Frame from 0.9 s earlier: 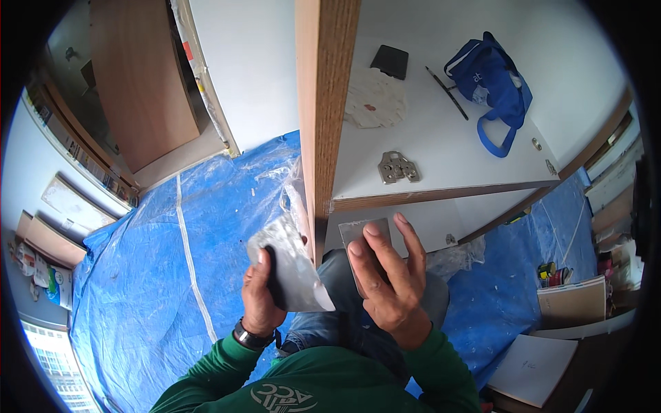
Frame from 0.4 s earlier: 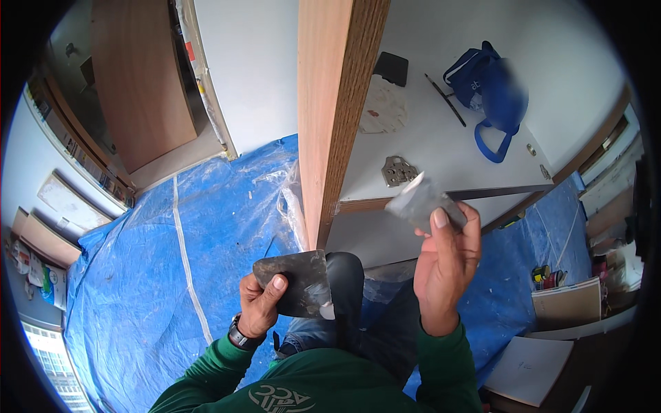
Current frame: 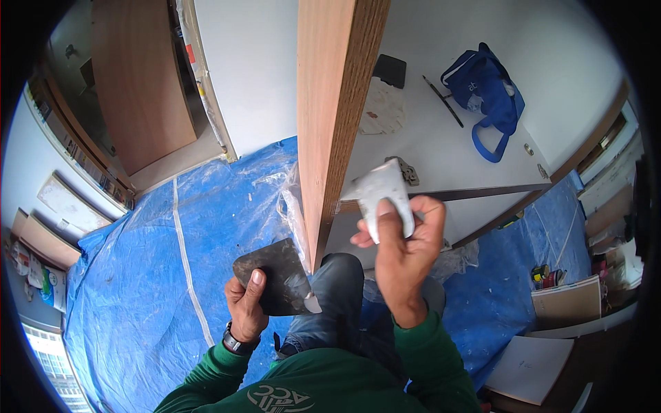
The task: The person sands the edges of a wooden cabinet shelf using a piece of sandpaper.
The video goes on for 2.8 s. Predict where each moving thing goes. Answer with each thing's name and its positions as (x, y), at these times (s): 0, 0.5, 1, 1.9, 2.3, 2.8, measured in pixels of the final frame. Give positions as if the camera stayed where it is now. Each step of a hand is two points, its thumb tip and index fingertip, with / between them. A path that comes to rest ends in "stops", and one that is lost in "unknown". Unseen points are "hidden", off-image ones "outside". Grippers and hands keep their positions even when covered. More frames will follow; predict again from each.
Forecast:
small silver metal scraper: (382, 198) (413, 234) (374, 227) (365, 227) (365, 226) (369, 231)
right hand: (383, 207)/(403, 204) (417, 246)/(424, 231) (372, 244)/(359, 223) (360, 244)/(351, 219) (358, 242)/(352, 219) (362, 248)/(357, 225)

